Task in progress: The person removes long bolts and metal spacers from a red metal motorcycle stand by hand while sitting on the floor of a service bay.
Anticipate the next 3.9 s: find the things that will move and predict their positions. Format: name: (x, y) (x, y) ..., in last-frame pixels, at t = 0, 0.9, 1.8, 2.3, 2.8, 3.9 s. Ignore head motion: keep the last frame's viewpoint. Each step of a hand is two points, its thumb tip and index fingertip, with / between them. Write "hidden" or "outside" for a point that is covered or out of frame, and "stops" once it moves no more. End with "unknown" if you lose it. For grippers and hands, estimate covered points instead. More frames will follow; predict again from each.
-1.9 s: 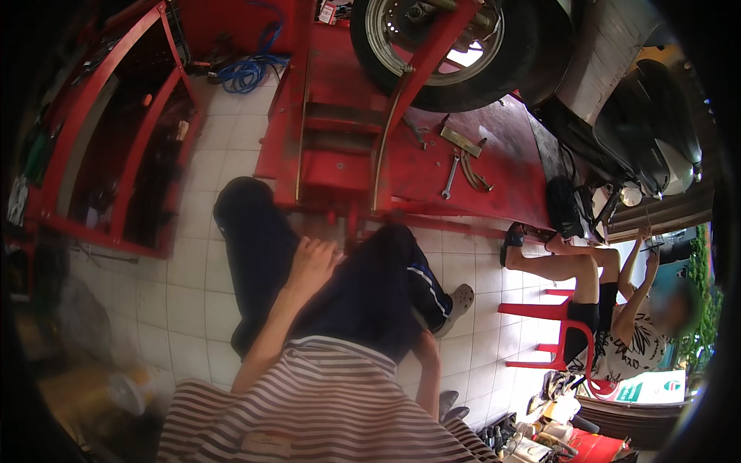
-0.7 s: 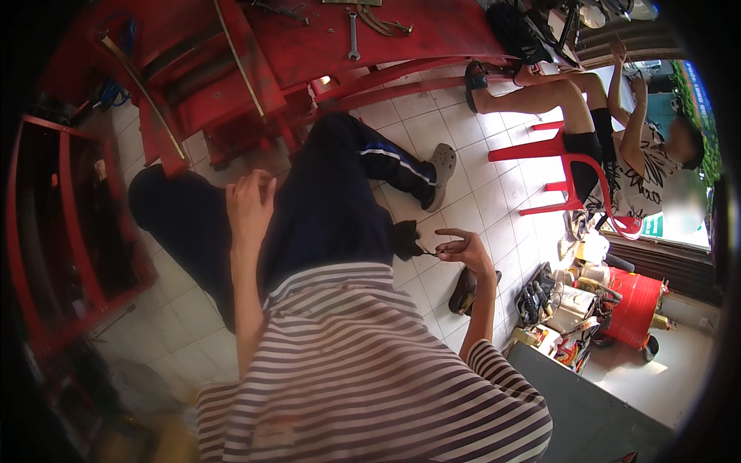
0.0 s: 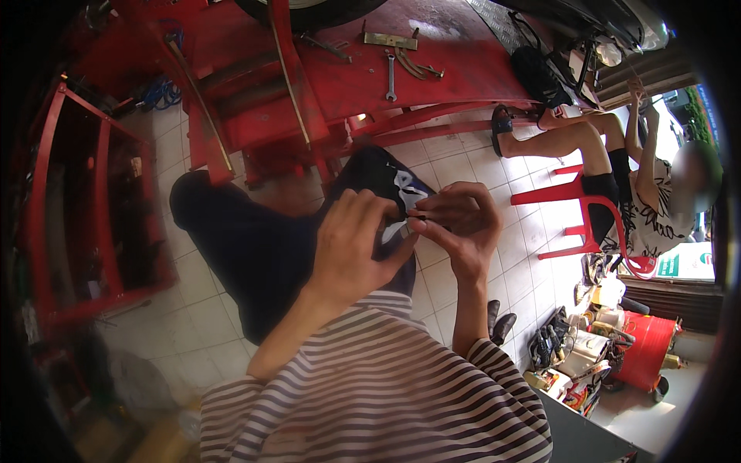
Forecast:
black and white face mask: (399, 203) (302, 256) (342, 234) (307, 213) (231, 228) (312, 305)
left hand: (403, 235)/(393, 212) (289, 285)/(276, 284) (319, 217)/(313, 206) (269, 237)/(256, 233) (208, 223)/(222, 234) (140, 416)/(135, 399)
right hand: (414, 224)/(439, 187) (345, 191)/(331, 185) (360, 198)/(394, 117) (354, 177)/(325, 184) (358, 162)/(343, 163) (577, 182)/(581, 191)

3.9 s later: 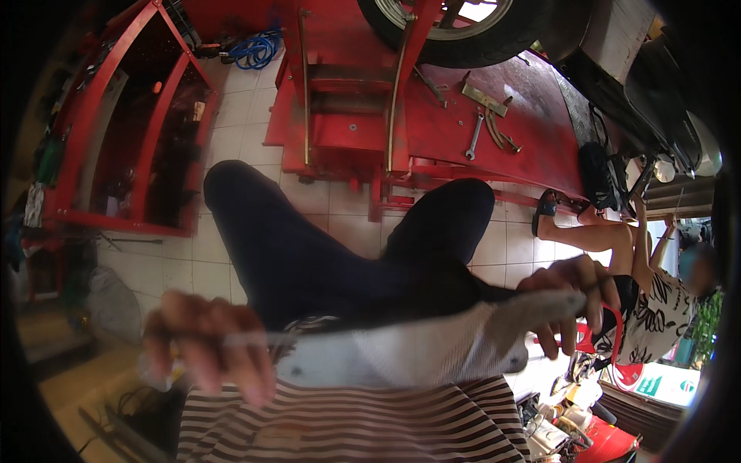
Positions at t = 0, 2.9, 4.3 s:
left hand: (159, 377)/(170, 364) (55, 340)/(42, 290) (252, 171)/(253, 169)
right hand: (606, 296)/(607, 305) (422, 324)/(438, 311) (435, 307)/(443, 301)

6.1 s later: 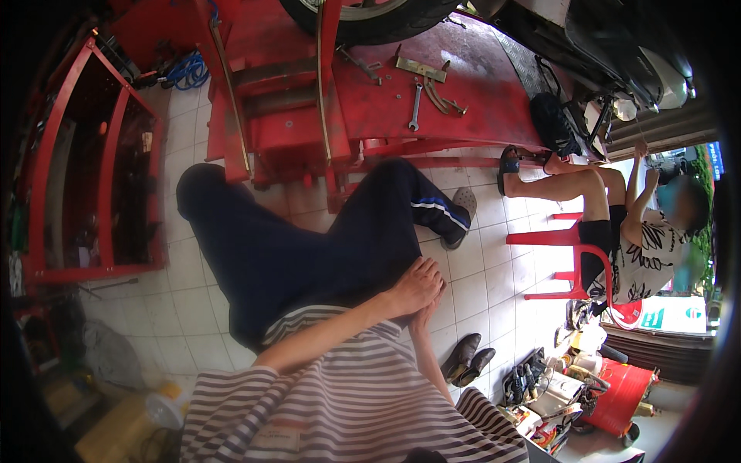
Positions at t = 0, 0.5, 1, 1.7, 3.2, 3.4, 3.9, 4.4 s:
red metal two-armed motorcycle stand: (274, 76) (274, 76) (274, 76) (274, 76) (274, 76) (274, 76) (274, 76) (277, 61)
left hand: (433, 286)/(432, 276) (419, 278)/(416, 271) (419, 282)/(417, 273) (414, 282)/(413, 271) (152, 107)/(145, 113) (167, 78)/(167, 83) (179, 78)/(185, 79) (197, 73)/(212, 61)
right hand: (412, 288)/(424, 274) (402, 290)/(406, 272) (403, 289)/(412, 275) (402, 276)/(407, 268) (413, 278)/(400, 272) (412, 290)/(402, 284) (450, 64)/(447, 67) outside

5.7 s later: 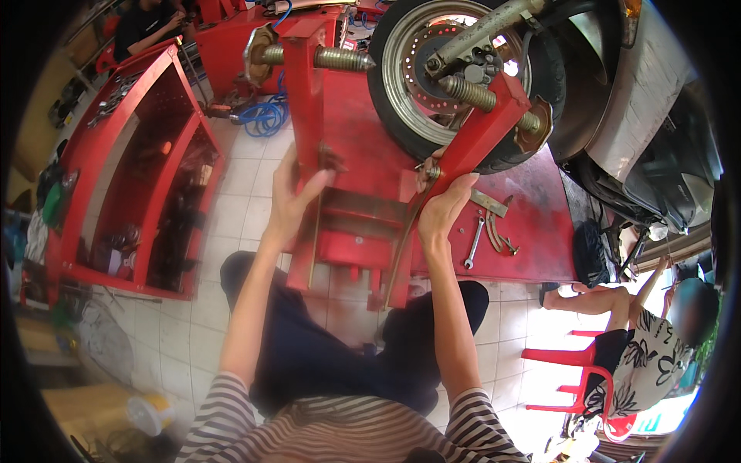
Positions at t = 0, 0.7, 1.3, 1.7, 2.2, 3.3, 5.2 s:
red metal two-armed motorcycle stand: (365, 197) (359, 244) (355, 231) (355, 231) (350, 231) (361, 267) (390, 249)
long threaded bolt with hand wheel: (498, 105) (498, 105) (478, 173) (482, 200) (506, 200) (488, 271) (525, 225)
left hand: (326, 169)/(328, 148) (280, 184)/(281, 191) (289, 177)/(286, 180) (284, 183)/(281, 193) (291, 179)/(292, 196) (294, 177)/(297, 193) (327, 174)/(324, 184)
right hand: (476, 170)/(435, 151) (535, 255)/(524, 186) (589, 241)/(520, 204) (566, 226)/(536, 172) (581, 287)/(551, 259) (527, 337)/(545, 307) (634, 294)/(580, 245)

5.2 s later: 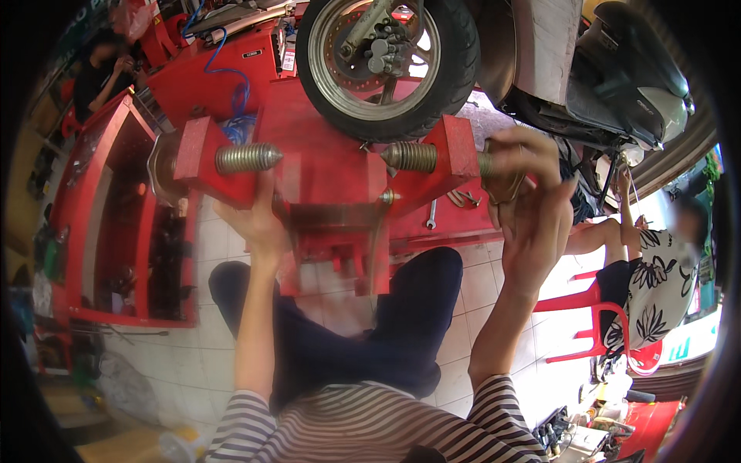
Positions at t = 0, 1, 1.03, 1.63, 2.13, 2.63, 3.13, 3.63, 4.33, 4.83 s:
red metal two-armed motorcycle stand: (332, 212) (332, 208) (332, 208) (333, 207) (335, 208) (338, 215) (334, 220) (333, 221) (332, 219) (319, 231)
long threaded bolt with hand wheel: (457, 161) (454, 136) (454, 135) (462, 131) (465, 139) (472, 168) (470, 160) (466, 160) (468, 138) (474, 158)
left hand: (262, 160)/(262, 169) (265, 144)/(270, 157) (266, 144)/(271, 156) (271, 140)/(276, 154) (271, 147)/(274, 161) (268, 160)/(273, 168) (417, 219)/(387, 173) (444, 181)/(432, 160) (442, 165)/(423, 159) (443, 178)/(420, 168)
right hand: (576, 180)/(497, 151) (557, 176)/(497, 141) (549, 184)/(493, 148) (545, 178)/(473, 180) (559, 180)/(479, 183) (526, 174)/(512, 145) (527, 182)/(510, 152) (503, 222)/(489, 206) (545, 159)/(470, 161) (568, 171)/(487, 148)

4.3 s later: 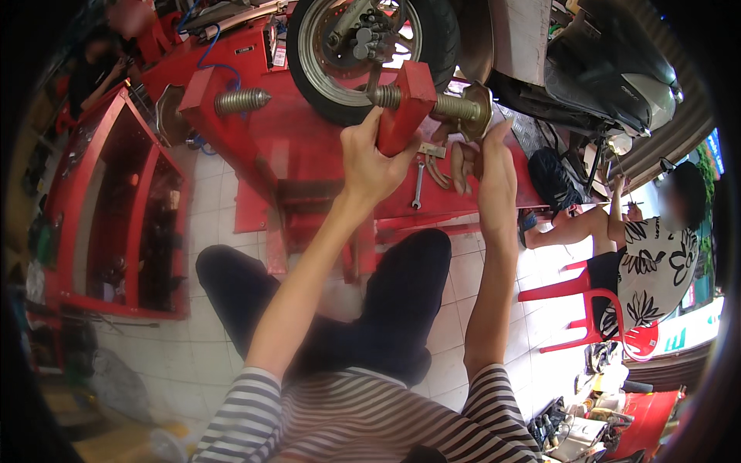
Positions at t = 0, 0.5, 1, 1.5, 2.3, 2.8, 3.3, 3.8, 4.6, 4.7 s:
red metal two-armed motorcycle stand: (313, 189) (300, 200) (303, 197) stops
long threaded bolt with hand wheel: (438, 105) (444, 123) (433, 114) (444, 123) (448, 132) (458, 135) (456, 125) (457, 133) stops
left hand: (417, 136)/(399, 131) (418, 147)/(396, 138) (410, 136)/(392, 140) (417, 149)/(402, 133) (417, 160)/(397, 118) (419, 162)/(399, 118) (415, 154)/(401, 118) (411, 159)/(394, 122) stops
right hand: (511, 118)/(442, 128) (536, 130)/(456, 114) (513, 115)/(445, 141) (508, 144)/(456, 147) (546, 144)/(480, 134) (520, 141)/(462, 137) (505, 192)/(498, 173) (545, 161)/(494, 153) (522, 154)/(460, 172) (539, 133)/(466, 146)

